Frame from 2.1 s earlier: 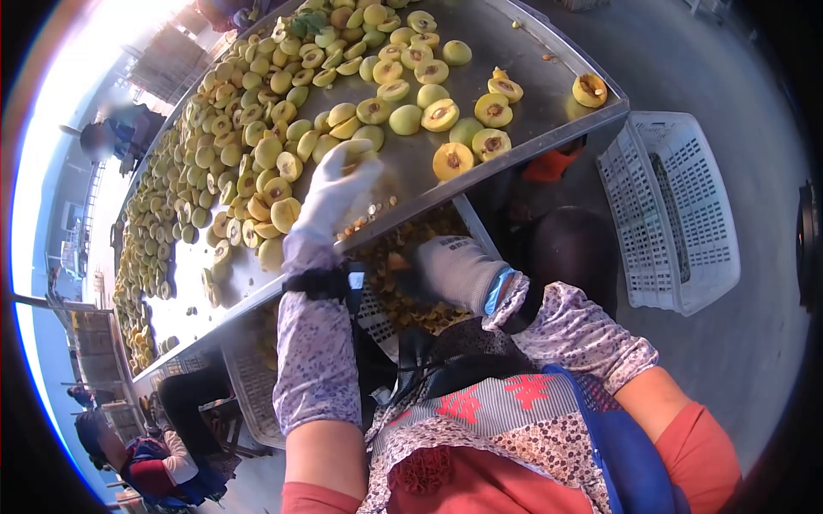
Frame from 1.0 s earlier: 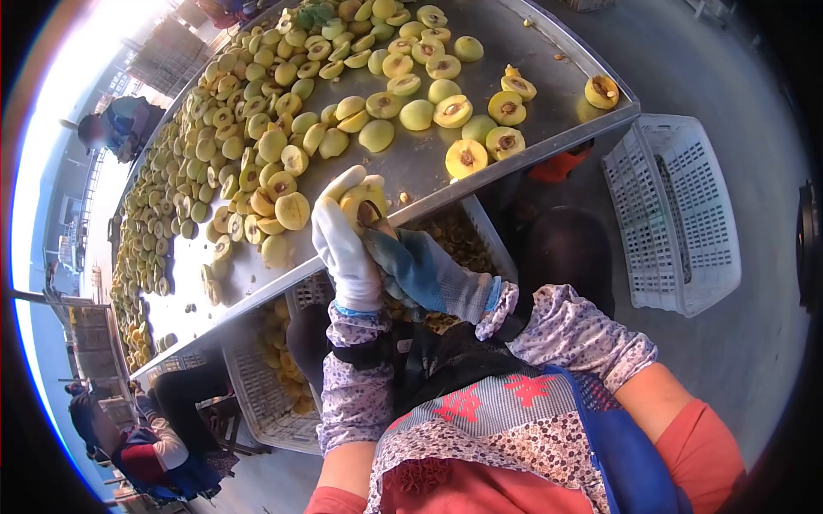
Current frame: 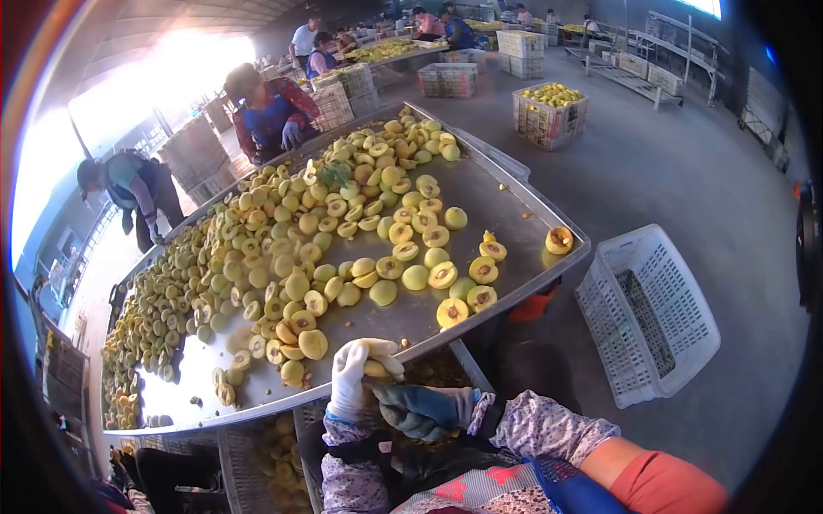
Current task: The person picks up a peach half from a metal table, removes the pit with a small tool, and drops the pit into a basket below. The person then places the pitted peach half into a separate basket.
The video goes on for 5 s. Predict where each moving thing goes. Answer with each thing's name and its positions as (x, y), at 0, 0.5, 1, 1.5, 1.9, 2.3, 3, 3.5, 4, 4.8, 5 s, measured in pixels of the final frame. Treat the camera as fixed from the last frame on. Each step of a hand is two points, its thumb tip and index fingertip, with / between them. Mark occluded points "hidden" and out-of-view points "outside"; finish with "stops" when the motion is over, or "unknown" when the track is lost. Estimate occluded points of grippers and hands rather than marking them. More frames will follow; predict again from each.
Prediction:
small pitting tool: (374, 383) (395, 412) (396, 390) (390, 370) (383, 350) (378, 360) (378, 365) (380, 381) (368, 383) (380, 403) (378, 391)
peach half: (377, 369) (289, 392) hidden hidden hidden hidden hidden hidden hidden hidden hidden
peach half: (383, 292) (383, 292) (386, 291) (361, 303) (367, 341) (368, 345) (371, 350) (382, 363) (367, 369) hidden hidden
left hand: (361, 343)/(389, 349) (258, 371)/(276, 360) (402, 307)/(389, 280) (376, 312)/(368, 294) (342, 325)/(367, 318) (342, 335)/(366, 326) (335, 334)/(365, 328) (369, 339)/(392, 352) (341, 342)/(374, 357) (247, 398)/(240, 398) (320, 322)/(313, 314)
right hand: (376, 387)/(397, 421) (394, 418)/(406, 413) (393, 392)/(405, 395) (412, 396)/(418, 392) (376, 362)/(377, 364) (375, 363)/(362, 363) (373, 380)/(388, 403) (371, 383)/(392, 412) (371, 390)/(393, 419) (381, 417)/(386, 404) (378, 402)/(385, 390)

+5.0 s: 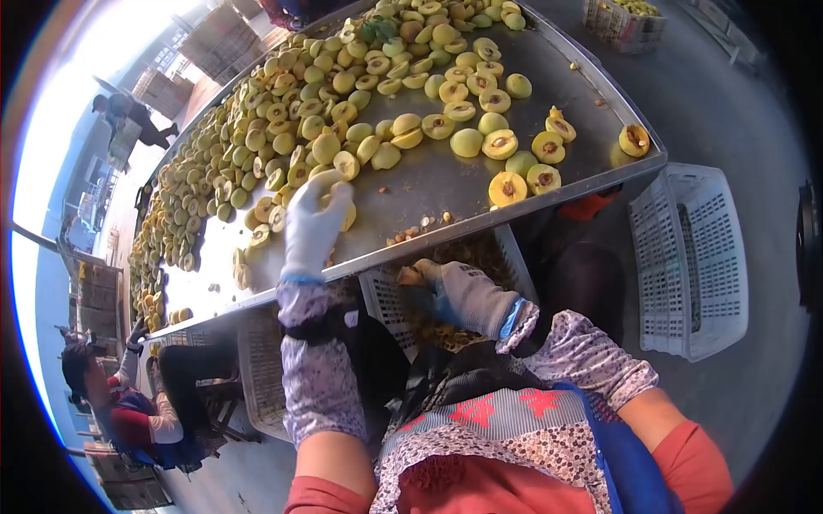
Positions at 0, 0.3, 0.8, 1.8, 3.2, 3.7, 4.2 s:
small pitting tool: (409, 275) (422, 260) (422, 226) (409, 247) (445, 236) (433, 227) (425, 231)
peach half: (368, 149) (371, 140) (389, 201) (398, 231) hidden hidden hidden
greenish peach half: (386, 155) (389, 154) (436, 187) (436, 187) (439, 187) (415, 213) (415, 220)
left hand: (345, 186)/(339, 177) (386, 158)/(377, 130) (385, 185)/(392, 178) (394, 212)/(401, 194) (442, 179)/(430, 154) (392, 186)/(419, 179) (379, 201)/(411, 183)
right hand: (407, 290)/(417, 274) (419, 275)/(430, 262) (415, 239)/(419, 241) (398, 256)/(399, 268) (434, 251)/(439, 248) (425, 239)/(429, 237) (411, 241)/(424, 273)

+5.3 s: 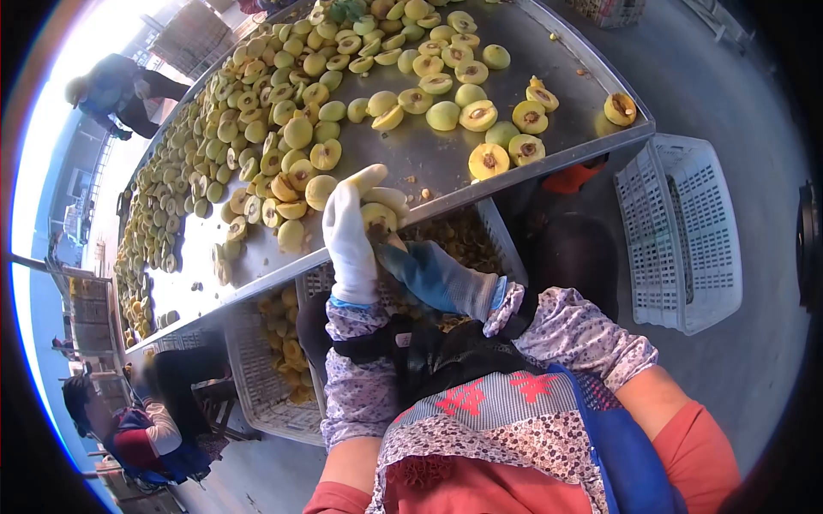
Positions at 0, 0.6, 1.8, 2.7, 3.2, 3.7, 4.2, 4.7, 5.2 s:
small pitting tool: (391, 240) (390, 241) (380, 252) (382, 263) (389, 271) (393, 235) (383, 175) (399, 167) (370, 211)
greenish peach half: (377, 222) (378, 223) (379, 234) (386, 245) (291, 253) hidden hidden hidden hidden
yellow peach half: (319, 195) (319, 195) (319, 195) (319, 195) (319, 195) (321, 182) (360, 195) (329, 198) (344, 203)
yellow peach half: (323, 189) (323, 189) (323, 189) (323, 189) (323, 189) (325, 178) (375, 194) (378, 180) (399, 153)
left hand: (346, 183)/(378, 174) (341, 186)/(377, 174) (344, 197)/(391, 195) (352, 202)/(401, 212) (254, 226)/(268, 203) (338, 175)/(317, 164) (344, 190)/(354, 175) (297, 192)/(317, 171) (313, 191)/(329, 172)
right hand: (377, 248)/(394, 287) (380, 248)/(389, 289) (385, 255)/(406, 302) (380, 274)/(408, 314) (388, 268)/(399, 314) (377, 245)/(384, 272) (362, 213)/(379, 171) (380, 178)/(388, 194) (358, 230)/(373, 220)

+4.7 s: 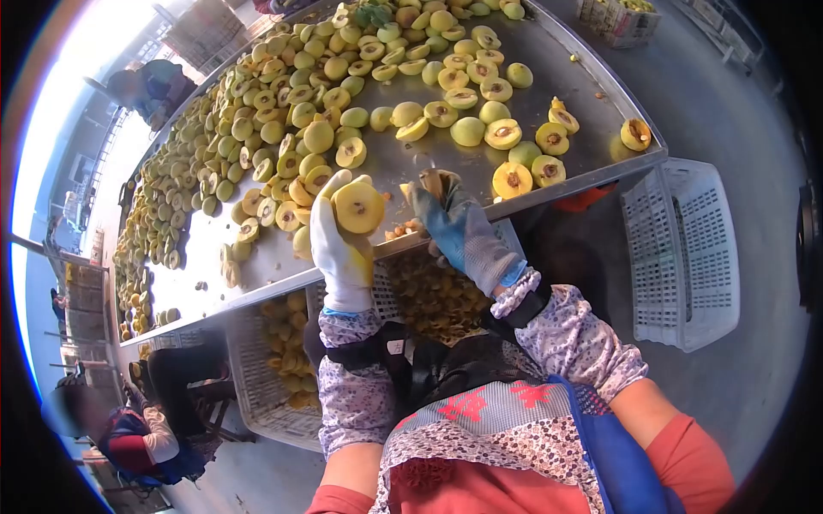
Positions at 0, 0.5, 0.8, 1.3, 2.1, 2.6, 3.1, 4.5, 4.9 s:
small pitting tool: (431, 181) (398, 223) (396, 228) (400, 231) (387, 241) (388, 253) (399, 268) (460, 203) (398, 249)
yellow peach half: (359, 208) (376, 214) (380, 219) (379, 220) (383, 227) (397, 240) (393, 242) hidden hidden
yellow peach half: (409, 193) (431, 167) (431, 167) (431, 167) (431, 167) (431, 167) (431, 167) (400, 199) (300, 261)
left hand: (325, 200)/(345, 179) (344, 200)/(361, 182) (347, 204)/(361, 181) (341, 206)/(366, 183) (356, 206)/(378, 197) (366, 201)/(399, 224) (364, 203)/(396, 218) (391, 194)/(387, 171) (309, 266)/(278, 247)
right hand: (412, 192)/(417, 207) (386, 242)/(399, 233) (387, 242)/(401, 236) (387, 245)/(400, 242) (384, 242)/(391, 288) (388, 255)/(412, 302) (389, 276)/(396, 306) (450, 207)/(445, 235) (393, 256)/(385, 266)

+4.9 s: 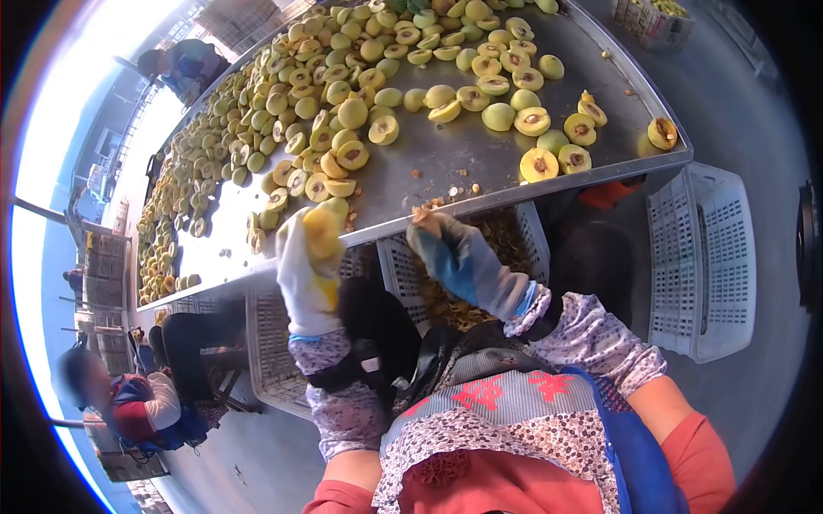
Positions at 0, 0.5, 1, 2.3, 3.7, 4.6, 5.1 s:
small pitting tool: (423, 218) (423, 217) (414, 220) (408, 235) (420, 229) (416, 252) (411, 254)
peach half: (336, 211) (336, 211) (330, 206) (400, 217) (410, 214) (414, 230) (405, 230)
left hand: (335, 229)/(307, 208) (254, 264)/(243, 252) (340, 206)/(325, 192) (367, 183)/(401, 189) (378, 196)/(402, 184) (402, 193)/(432, 219) (381, 186)/(408, 206)
right hand: (418, 225)/(409, 235) (416, 228)/(413, 236) (405, 234)/(415, 238) (397, 251)/(398, 249) (408, 237)/(406, 243) (407, 252)/(418, 284) (407, 273)/(421, 304)

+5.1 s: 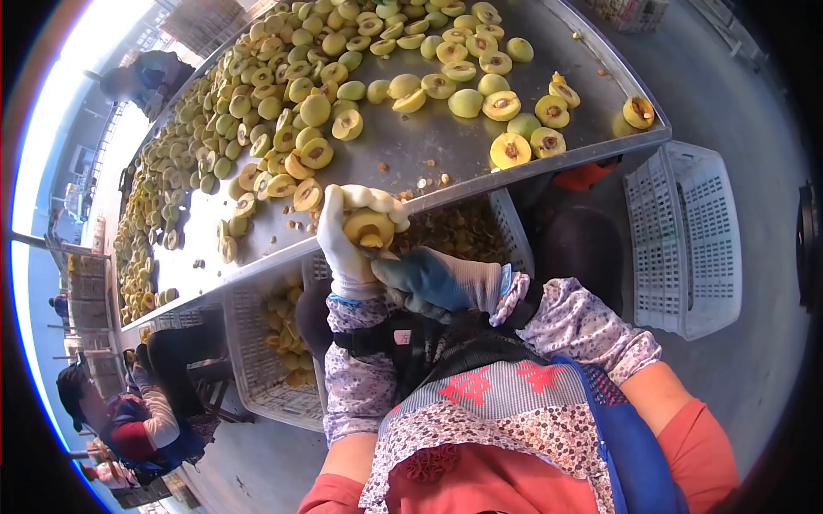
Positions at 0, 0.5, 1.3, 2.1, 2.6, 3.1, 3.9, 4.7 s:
small pitting tool: (381, 253) (406, 244) (386, 211) (376, 226) (378, 230) (372, 226) (387, 270) (388, 168)
peach half: (307, 195) (307, 195) (360, 204) (361, 213) (366, 215) (370, 212) (305, 231) hidden
left hand: (342, 185)/(372, 204) (215, 252)/(218, 254) (347, 183)/(346, 171) (330, 190)/(355, 185) (347, 199)/(363, 193) (342, 189)/(373, 193) (277, 201)/(287, 206) (363, 200)/(373, 196)
right hand: (377, 273)/(396, 304) (406, 257)/(423, 249) (377, 226)/(382, 220) (366, 245)/(372, 244) (375, 271)/(361, 242) (370, 225)/(383, 285) (385, 285)/(387, 274) (387, 182)/(413, 183)

